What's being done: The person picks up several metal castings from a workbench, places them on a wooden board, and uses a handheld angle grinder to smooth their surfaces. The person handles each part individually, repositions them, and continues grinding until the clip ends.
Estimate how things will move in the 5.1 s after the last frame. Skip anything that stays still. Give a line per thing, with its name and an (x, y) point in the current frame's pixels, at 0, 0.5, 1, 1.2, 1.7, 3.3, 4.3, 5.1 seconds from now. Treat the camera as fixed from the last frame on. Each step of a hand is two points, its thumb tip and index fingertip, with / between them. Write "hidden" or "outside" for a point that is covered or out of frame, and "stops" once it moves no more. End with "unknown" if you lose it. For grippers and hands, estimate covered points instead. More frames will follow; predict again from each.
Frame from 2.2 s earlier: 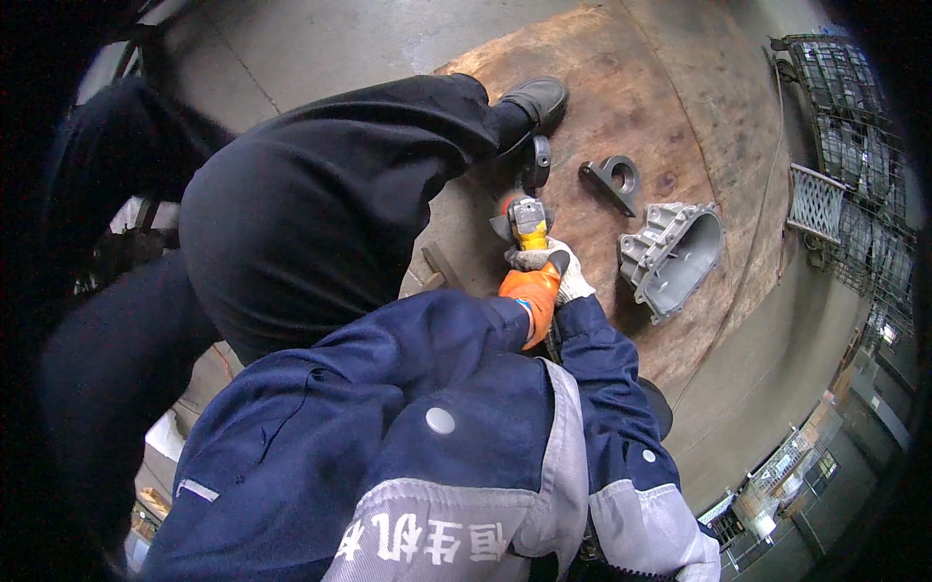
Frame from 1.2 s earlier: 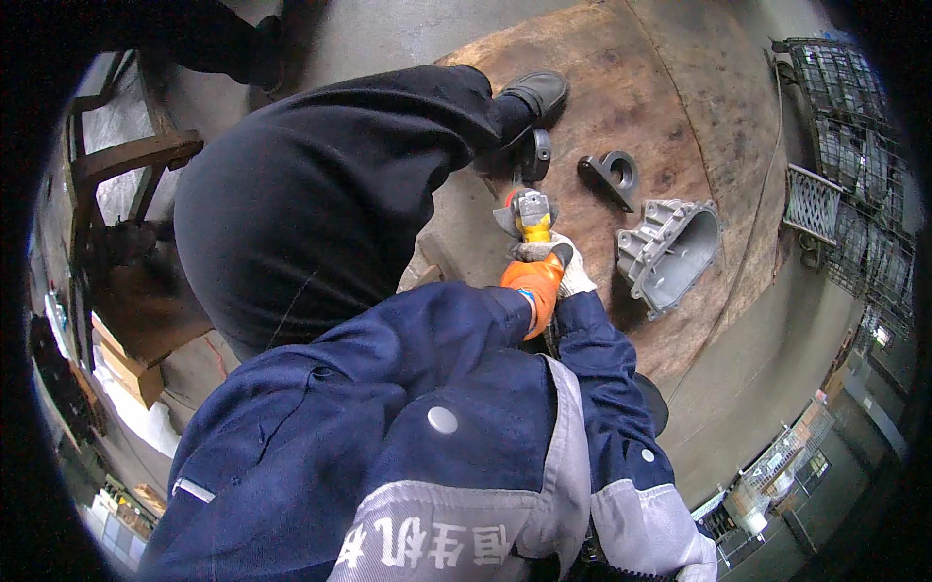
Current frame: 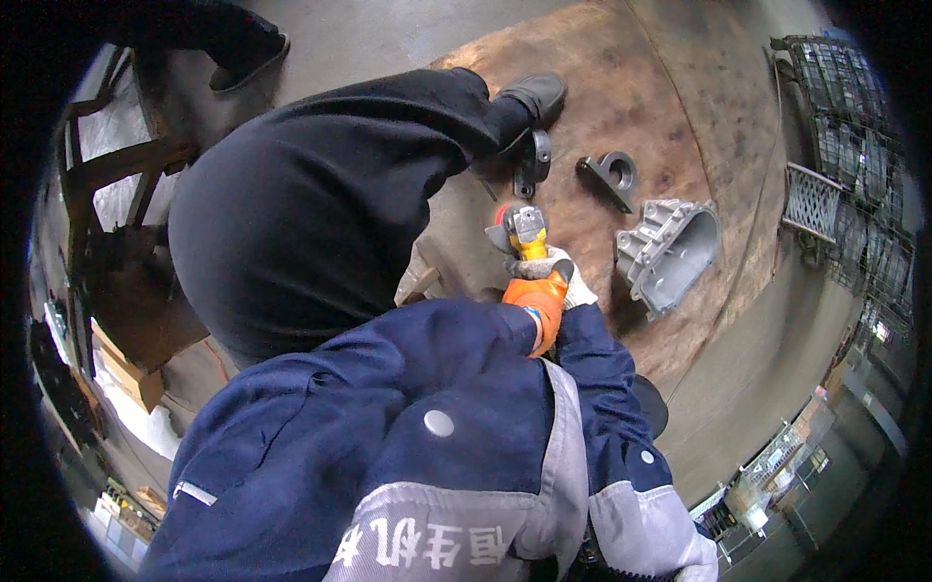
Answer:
yellow angle grinder: (530, 242) (526, 238) (544, 231) (540, 231) (542, 228) (541, 229) (649, 275) (630, 271)
left hand: (568, 263)/(536, 280) (560, 259)/(537, 274) (576, 256)/(547, 263) (572, 257)/(545, 264) (574, 254)/(544, 264) (573, 251)/(546, 262) (542, 317)/(526, 303) (509, 181)/(488, 166)
right hand: (520, 266)/(515, 252) (517, 263)/(512, 248) (534, 249)/(531, 237) (530, 252)/(527, 241) (528, 251)/(527, 237) (533, 250)/(529, 239) (643, 273)/(629, 253) (626, 269)/(615, 258)

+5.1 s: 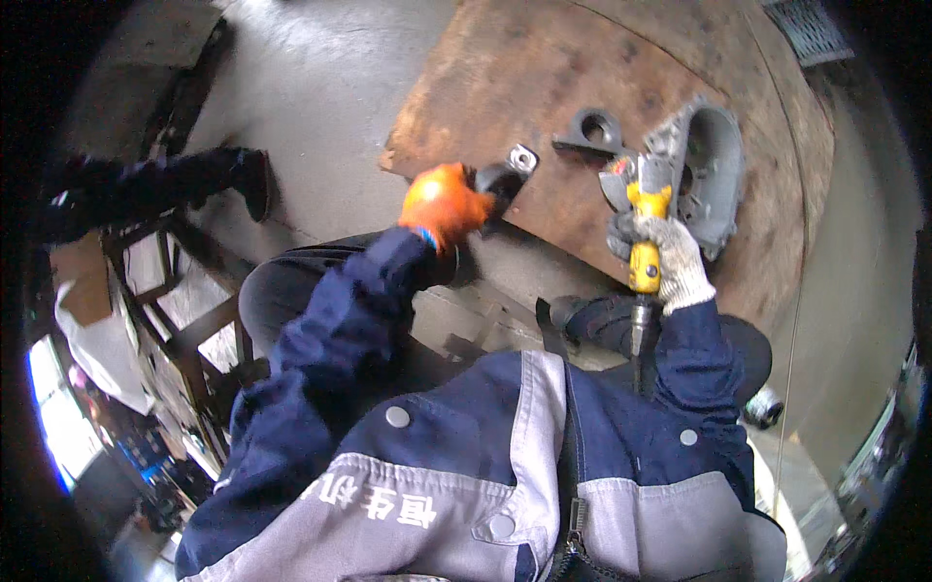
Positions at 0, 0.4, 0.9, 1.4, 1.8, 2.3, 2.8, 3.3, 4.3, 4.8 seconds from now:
yellow angle grinder: (647, 221) (642, 221) (630, 221) (597, 210) (601, 205) (595, 204) (600, 212) (630, 236) (602, 232) (653, 234)
dark metal bearing housing: (498, 183) (485, 200) (530, 186) (529, 194) (528, 194) (528, 192) (528, 190) (545, 190) (528, 185) (528, 185)
left hand: (487, 205)/(468, 201) (494, 226)/(476, 223) (530, 209)/(515, 199) (520, 220)/(517, 212) (522, 216)/(520, 212) (523, 214)/(519, 211) (525, 216)/(521, 209) (539, 194)/(545, 181) (643, 285)/(640, 280) (608, 304)/(606, 271)
right hand: (637, 223)/(628, 216) (634, 223)/(625, 214) (615, 230)/(614, 223) (586, 226)/(586, 216) (587, 220)/(589, 210) (586, 218)/(586, 208) (588, 229)/(594, 219) (617, 250)/(620, 245) (600, 254)/(597, 244) (644, 242)/(637, 234)

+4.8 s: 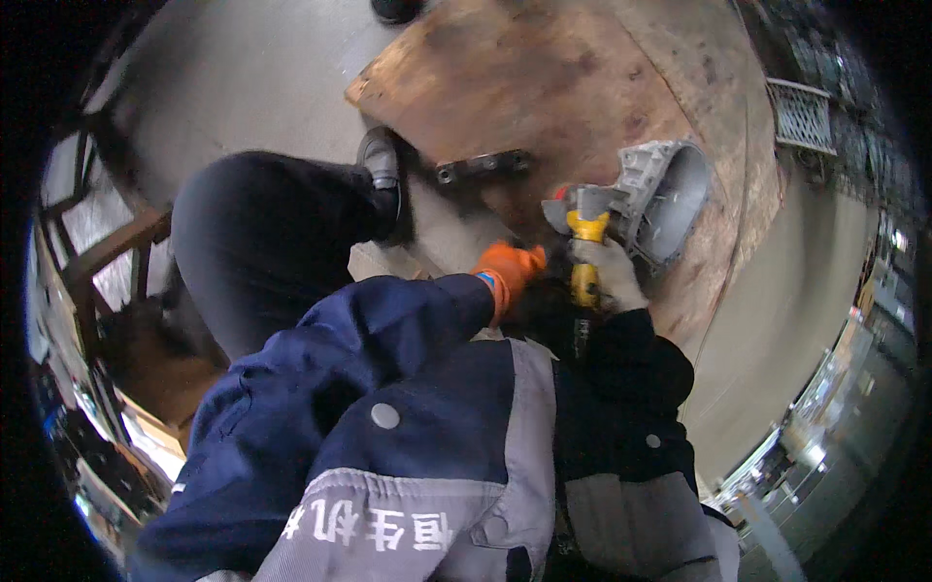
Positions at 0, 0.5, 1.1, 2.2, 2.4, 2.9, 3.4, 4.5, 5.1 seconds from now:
yellow angle grinder: (587, 240) (720, 292) (643, 254) hidden hidden hidden hidden (657, 302) (657, 302)
dark metal bearing housing: (485, 167) (489, 168) (595, 210) (604, 314) (613, 303) (594, 307) (558, 283) (658, 338) (659, 331)
left hand: (524, 295)/(528, 262) (475, 185)/(462, 150) (545, 203)/(524, 180) (577, 303)/(561, 272) (589, 293)/(569, 257) (588, 305)/(563, 260) (518, 137)/(579, 168) (581, 352)/(597, 314) (561, 385)/(605, 355)
right hand: (577, 245)/(570, 235) (713, 291)/(717, 282) (652, 264)/(659, 262) (693, 192)/(704, 175) (737, 181)/(725, 169) (661, 187)/(680, 171) (752, 257)/(726, 215) (765, 183)/(744, 169) (719, 310)/(707, 281)

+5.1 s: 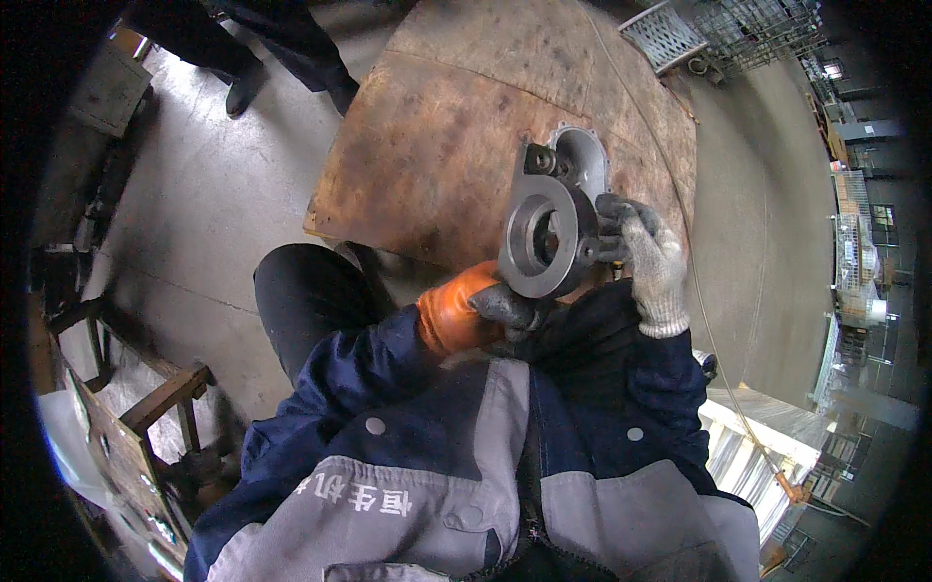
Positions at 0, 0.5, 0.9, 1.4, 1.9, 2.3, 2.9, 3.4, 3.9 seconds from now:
dark metal bearing housing: (545, 233) (538, 226) (339, 182) (188, 365) (152, 286) (194, 252) (224, 364) outside hidden
left hand: (528, 320)/(558, 291) (529, 298)/(549, 259) (384, 269)/(397, 268) (248, 409)/(259, 390) (190, 334)/(189, 320) (212, 279)/(216, 265) (241, 399)/(240, 389) outside (525, 580)/(538, 566)
right hand: (628, 213)/(610, 203) (624, 222)/(614, 206) outside unknown

